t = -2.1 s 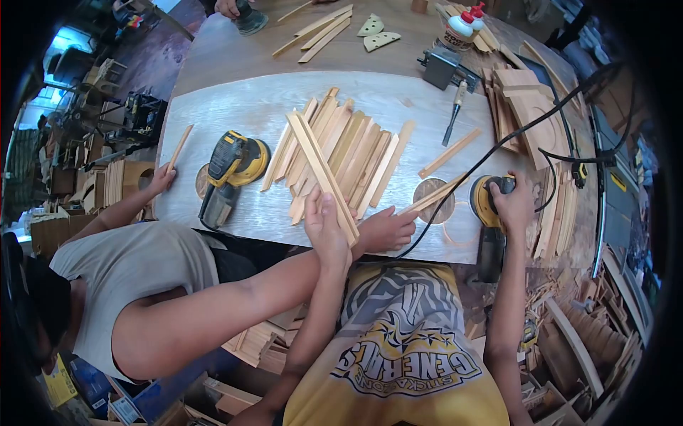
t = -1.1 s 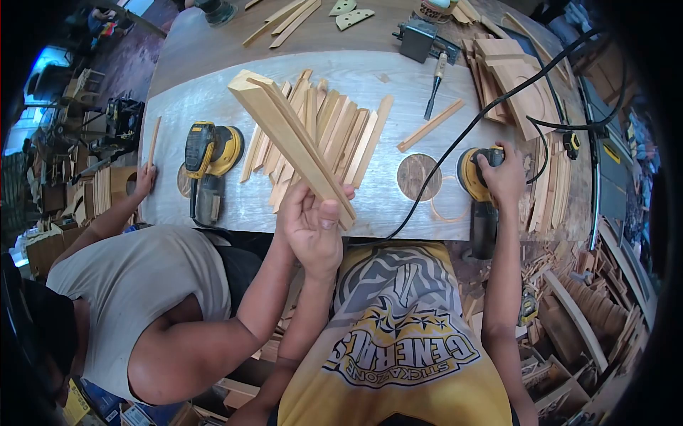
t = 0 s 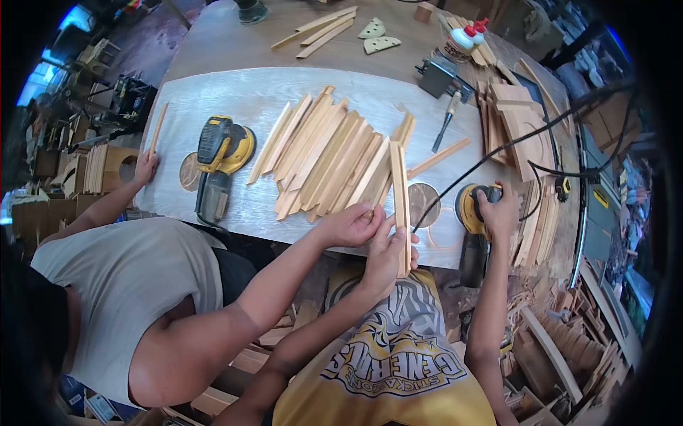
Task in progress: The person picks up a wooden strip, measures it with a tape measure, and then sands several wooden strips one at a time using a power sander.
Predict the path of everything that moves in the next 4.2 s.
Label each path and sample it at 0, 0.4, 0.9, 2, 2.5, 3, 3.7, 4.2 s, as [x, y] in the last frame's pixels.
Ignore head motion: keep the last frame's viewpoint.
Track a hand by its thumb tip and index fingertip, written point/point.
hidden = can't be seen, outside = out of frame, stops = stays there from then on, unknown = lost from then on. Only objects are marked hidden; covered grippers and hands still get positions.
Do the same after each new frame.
yellow and black orbital sander: [476, 218] [476, 218] [476, 218] [490, 226] [491, 217] [490, 220] [494, 224] [494, 224]
grooved mitred wooden strip: [401, 208] [396, 209] [389, 204] [401, 184] [430, 170] [320, 203] [429, 216] [536, 179]
grooved mitred wooden strip: hidden hidden [451, 185] [451, 185] [451, 185] [416, 175] [511, 260] [575, 250]
left hand: [401, 224]/[405, 215] [404, 236]/[403, 215] [398, 231]/[399, 217] [405, 216]/[403, 212] [427, 201]/[420, 191] [384, 209]/[362, 215] [465, 250]/[433, 236] [527, 210]/[525, 203]
right hand: [482, 190]/[499, 180] [486, 191]/[501, 182] [485, 190]/[501, 181] [496, 215]/[508, 193] [498, 217]/[513, 198] [498, 211]/[512, 194] [547, 273]/[561, 252] [579, 260]/[578, 261]

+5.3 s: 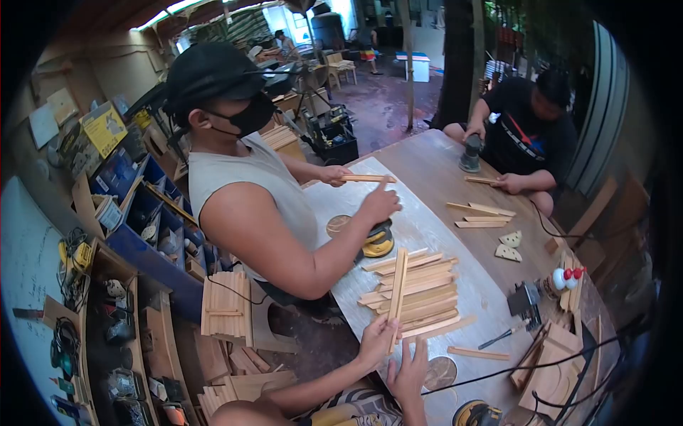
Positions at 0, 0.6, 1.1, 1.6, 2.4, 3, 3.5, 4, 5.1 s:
yellow and black orbital sander: [478, 415] [478, 415] [478, 415] [478, 415] [478, 415] [478, 415] [478, 415] [473, 424] outside
grooved mitred wooden strip: [397, 298] [372, 303] [377, 303] [388, 296] [401, 308] [459, 375] outside hidden hidden
grooved mitred wooden strip: [479, 354] [479, 354] [479, 354] [479, 354] [479, 354] [479, 354] [486, 353] [453, 334] [426, 412]
left hand: [392, 317]/[400, 318] [359, 319]/[372, 325] [378, 325]/[379, 316] [394, 336]/[391, 315] [407, 318]/[403, 298] [462, 344]/[461, 332] [480, 355]/[480, 350] [443, 350]/[442, 341] [409, 425]/outside
right hand: [390, 364]/[402, 343] [383, 360]/[397, 337] [391, 346]/[401, 330] [392, 351]/[397, 338] [406, 357]/[405, 349] [446, 408]/[452, 397] outside [488, 423]/[506, 417] outside/[483, 422]

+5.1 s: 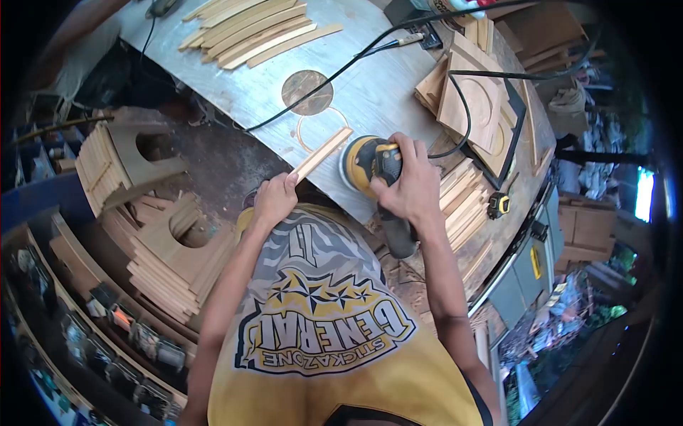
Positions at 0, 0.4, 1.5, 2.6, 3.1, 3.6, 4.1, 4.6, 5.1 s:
yellow and black orbital sander: [377, 176] [338, 178] [335, 167] [348, 148] [320, 176] [354, 155] [329, 166] [353, 126] [368, 144]
grooved mitred wooden strip: [318, 157] [319, 161] [313, 154] [313, 149] [322, 143] [320, 146] [311, 146] [303, 141] [256, 119]
left hand: [294, 173]/[290, 184] [292, 172]/[288, 183] [288, 166]/[282, 179] [286, 164]/[281, 177] [286, 156]/[294, 173] [286, 162]/[288, 175] [288, 167]/[279, 178] [286, 165]/[279, 177] [291, 141]/[279, 123]
right hand: [380, 175]/[392, 136] [336, 190]/[336, 150] [328, 179]/[322, 140] [346, 152]/[346, 115] [311, 194]/[303, 155] [346, 160]/[349, 122] [326, 175]/[323, 136] [348, 129]/[349, 92] [372, 148]/[377, 111]

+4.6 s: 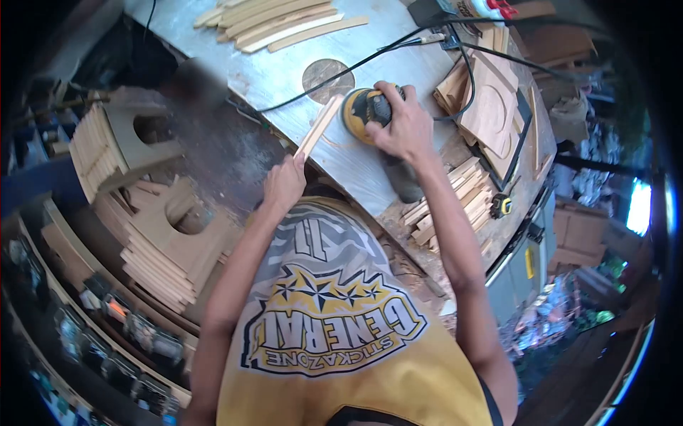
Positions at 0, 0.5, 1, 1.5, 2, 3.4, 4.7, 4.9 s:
yellow and black orbital sander: [375, 120] [399, 139] [409, 147] [375, 150] [310, 131] [330, 119] [326, 124] [313, 129]
grooved mitred wooden strip: [317, 130] [293, 102] [290, 120] [278, 143] [273, 139] [279, 142] [296, 146] [295, 148]
left hand: [303, 154]/[293, 166] [326, 132]/[311, 112] [276, 102]/[276, 97] [231, 127]/[256, 134] [236, 126]/[259, 127] [236, 130]/[261, 133] [284, 137]/[282, 136] [286, 139]/[283, 137]
right hand: [376, 124]/[380, 86] [398, 145]/[405, 109] [404, 153]/[415, 120] [380, 152]/[390, 114] [313, 136]/[310, 94] [334, 125]/[334, 87] [323, 132]/[317, 91] [313, 136]/[308, 96]

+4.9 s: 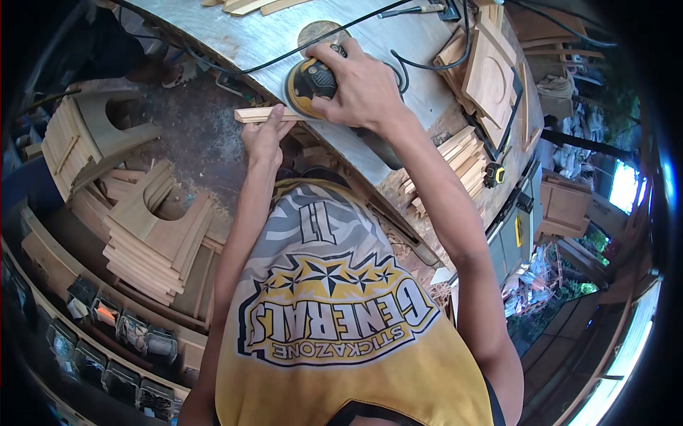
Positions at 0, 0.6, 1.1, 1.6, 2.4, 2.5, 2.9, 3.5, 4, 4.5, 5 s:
yellow and black orbital sander: [320, 88] [389, 73] [415, 63] [415, 55] [401, 82] [405, 88] [406, 120] [372, 103] [371, 99] [404, 87] [384, 82]
grooved mitred wooden strip: [290, 114] [282, 129] [459, 178] hidden hidden hidden hidden hidden hidden hidden hidden
grooved mitred wooden strip: hidden hidden hidden hidden outside [315, 36] [326, 102] [327, 102] [328, 98] stops
left hand: [280, 104]/[276, 103] [256, 116]/[254, 115] [448, 174]/[444, 180] [358, 149]/[357, 153] outside [278, 48]/[274, 47] [303, 119]/[296, 131] [310, 114]/[297, 128] stops
right hand: [320, 96]/[315, 52] [384, 84]/[391, 42] [395, 56]/[405, 23] [392, 51]/[410, 28] [392, 85]/[419, 60] [394, 92]/[420, 64] [401, 124]/[415, 91] [372, 118]/[375, 81] [376, 113]/[376, 76] [406, 93]/[412, 59] [388, 87]/[390, 53]

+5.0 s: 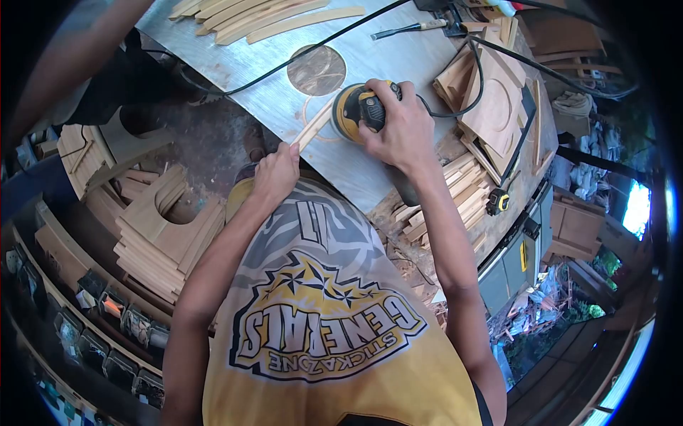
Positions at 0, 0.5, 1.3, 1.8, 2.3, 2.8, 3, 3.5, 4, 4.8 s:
yellow and black orbital sander: [364, 117] [370, 112] [323, 159] [327, 154] [394, 99] [394, 130] [393, 134] [394, 139] [391, 160] [342, 155]
grooved mitred wooden strip: [315, 125] [313, 121] [318, 117] [321, 115] [306, 121] [335, 4] outside hidden [311, 146] [308, 149]
left hand: [296, 143]/[285, 155] [294, 141]/[283, 153] [295, 137]/[291, 148] [297, 139]/[291, 148] [288, 142]/[281, 155] [326, 64]/[306, 39] [348, 36]/outside outside [295, 160]/[284, 163] [295, 156]/[285, 165]
right hand: [369, 121]/[371, 84] [375, 110]/[385, 75] [324, 177]/[322, 136] [328, 172]/[329, 132] [392, 103]/[409, 71] [389, 137]/[406, 101] [385, 144]/[403, 107] [383, 148]/[403, 112] [388, 167]/[404, 132] [348, 169]/[352, 131]

